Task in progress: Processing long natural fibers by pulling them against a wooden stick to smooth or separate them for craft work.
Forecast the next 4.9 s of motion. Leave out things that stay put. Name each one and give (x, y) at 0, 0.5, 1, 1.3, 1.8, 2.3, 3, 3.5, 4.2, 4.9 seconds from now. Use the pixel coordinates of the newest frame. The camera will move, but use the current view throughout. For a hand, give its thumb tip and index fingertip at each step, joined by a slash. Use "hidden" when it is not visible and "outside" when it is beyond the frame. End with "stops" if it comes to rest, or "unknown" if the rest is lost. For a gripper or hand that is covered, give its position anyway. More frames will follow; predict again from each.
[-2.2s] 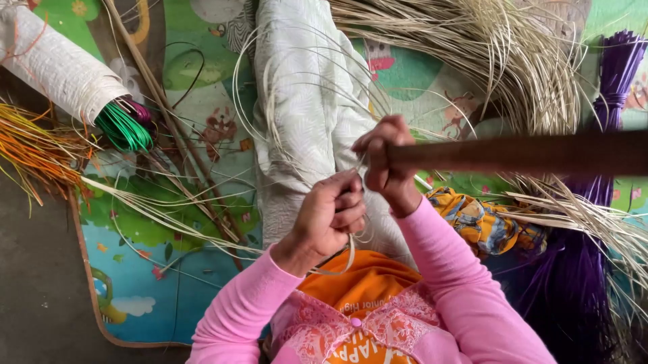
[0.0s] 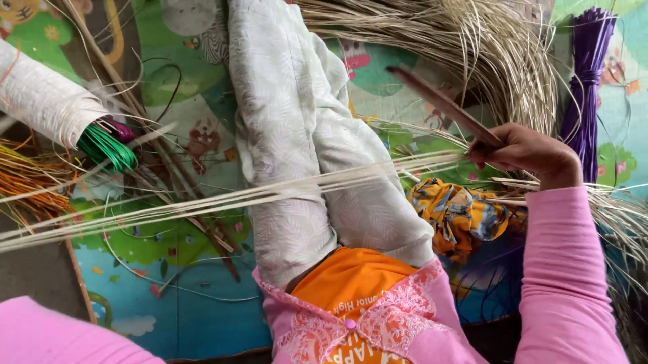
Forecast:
flat wooden stick: (448, 108) (465, 175) outside (598, 213) (440, 103) (327, 31) (391, 76) (452, 116) (424, 93) (393, 107)
pale split fiber strands: (248, 198) (255, 188) (586, 196) (592, 192) hidden hidden hidden hidden hidden hidden
pale split fiber strands: hidden hidden hidden hidden hidden hidden (424, 66) (423, 77) (415, 93) (395, 89)
right hand: (481, 162)/(470, 159) (501, 204)/(495, 198) outside (561, 184)/(558, 187) (409, 153)/(406, 151) (352, 78)/(353, 70) (381, 127)/(387, 121) (399, 135)/(394, 138) (379, 139)/(377, 143) (358, 151)/(353, 156)

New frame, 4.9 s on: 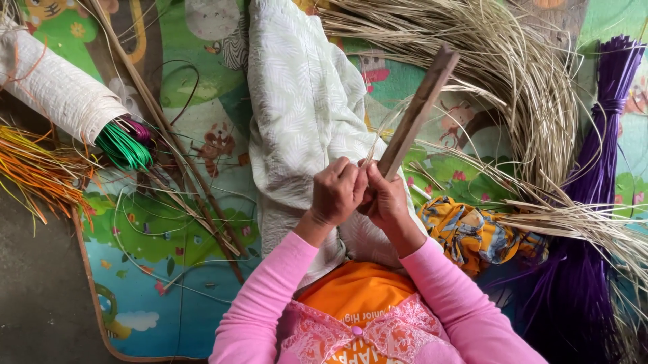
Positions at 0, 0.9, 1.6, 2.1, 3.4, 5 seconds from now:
flat wooden stick: (411, 123) (433, 103) (464, 115) (474, 128) (477, 143) (634, 106)
pale split fiber strands: (415, 106) (434, 101) (392, 138) (383, 141) (350, 164) (139, 230)
left hand: (369, 166)/(353, 183) (358, 171)/(351, 184) (294, 162)/(290, 183) (232, 149)/(246, 108) (358, 181)/(354, 146) outside
right hand: (372, 164)/(366, 168) (372, 145)/(373, 150) (418, 124)/(414, 133) (421, 131)/(417, 134) (410, 156)/(408, 153) (612, 178)/(627, 176)

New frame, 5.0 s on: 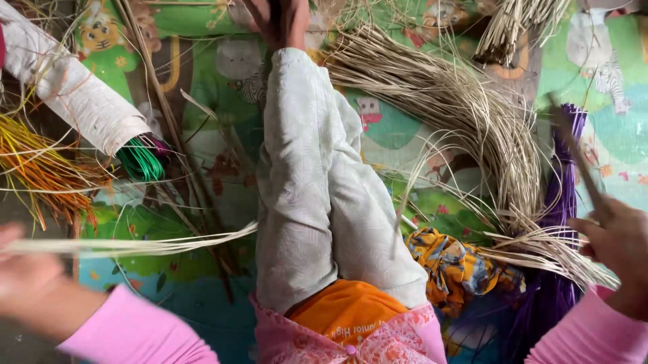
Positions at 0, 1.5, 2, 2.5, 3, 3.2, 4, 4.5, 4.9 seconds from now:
flat wooden stick: (581, 164) (436, 144) (467, 77) (367, 117) (408, 73) (380, 133) (379, 139) (290, 153) (393, 104)
pale split fiber strands: (142, 248) (345, 62) (362, 65) (381, 75) (387, 56) (373, 57) (371, 98) (377, 92) (400, 115)
left hand: outside (286, 180)/(293, 169) (282, 174)/(288, 177) (309, 183)/(304, 203) (309, 185)/(315, 197) (308, 184)/(315, 192) (314, 201)/(315, 212) (312, 208)/(311, 220) (310, 217)/(303, 237)
right hand: (574, 223)/(586, 222) (392, 160)/(395, 160) (408, 96)/(410, 99) (343, 128)/(343, 128) (380, 86)/(374, 83) (366, 138)/(357, 139) (333, 186)/(331, 200) (307, 188)/(318, 193) (386, 142)/(390, 153)

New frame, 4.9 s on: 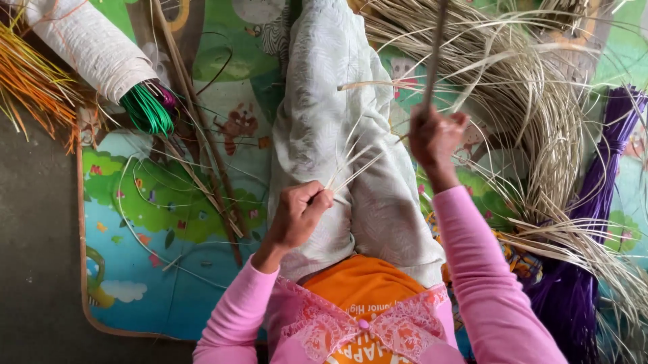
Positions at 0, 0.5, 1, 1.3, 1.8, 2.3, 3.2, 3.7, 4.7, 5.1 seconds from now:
flat wooden stick: (433, 66) (466, 69) (318, 112) (330, 109) (516, 74) (564, 96) (331, 238) (597, 165) (293, 126) (382, 73)
pale split fiber strands: (446, 81) (438, 83) (436, 70) (438, 76) (434, 100) (430, 99) (352, 36) (408, 44) (439, 59) (436, 65)
left hand: (332, 192)/(324, 212) (314, 185)/(313, 202) (329, 190)/(321, 208) (333, 199)/(323, 215) (275, 207)/(271, 227) (279, 197)/(275, 217) (269, 143)/(276, 151) (300, 165)/(305, 175) (329, 187)/(323, 203) (333, 201)/(321, 221)
right hand: (419, 110)/(421, 123) (444, 114)/(443, 121) (322, 183)/(332, 193) (342, 158)/(348, 162) (479, 114)/(483, 124) (495, 122)/(478, 133) (367, 243)/(377, 242) (552, 169)/(534, 177) (323, 167)/(335, 175) (380, 126)/(386, 138)

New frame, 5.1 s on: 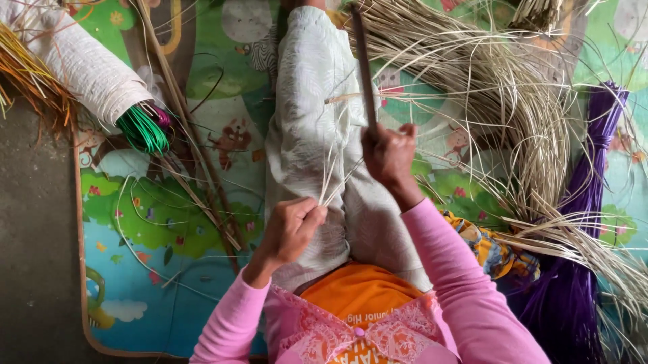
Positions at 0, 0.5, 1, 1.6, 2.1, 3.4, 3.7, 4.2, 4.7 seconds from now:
flat wooden stick: (366, 81) (336, 125) (290, 137) (283, 160) (315, 114) (342, 86) (412, 77) (345, 104) (369, 114)
pale split fiber strands: (415, 71) (418, 73) (418, 89) (417, 91) (417, 87) (411, 91) (410, 101) (422, 110) (425, 115)
left hand: (323, 208)/(312, 229) (314, 206)/(308, 223) (324, 197)/(316, 216) (318, 208)/(315, 221) (326, 205)/(323, 221) (310, 228)/(290, 250) (282, 238)/(263, 260) (341, 198)/(341, 185) (340, 206)/(334, 216)
right hand: (367, 132)/(373, 144) (356, 167)/(345, 172) (313, 192)/(327, 203) (310, 193)/(321, 199) (328, 160)/(336, 170) (348, 140)/(354, 149) (395, 113)/(403, 123) (348, 164)/(359, 184) (360, 162)/(361, 180)

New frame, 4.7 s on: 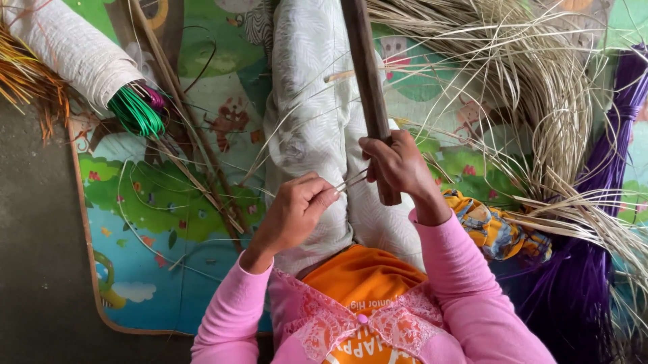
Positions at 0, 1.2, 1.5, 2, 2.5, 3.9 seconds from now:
flat wooden stick: (370, 91) (444, 77) (304, 129) (420, 68) (346, 109) (327, 96)
pale split fiber strands: (430, 91) (431, 92) (438, 94) (432, 93) (433, 96) (462, 96)
left hand: (339, 191)/(334, 203) (322, 209)/(319, 224) (328, 209)/(322, 220) (322, 223)/(318, 240) (322, 212)/(316, 227) (341, 186)/(337, 189)
right hand: (360, 144)/(362, 163) (410, 125)/(399, 110) (321, 191)/(331, 192) (399, 109)/(406, 112) (353, 170)/(345, 171) (342, 163)/(352, 168)

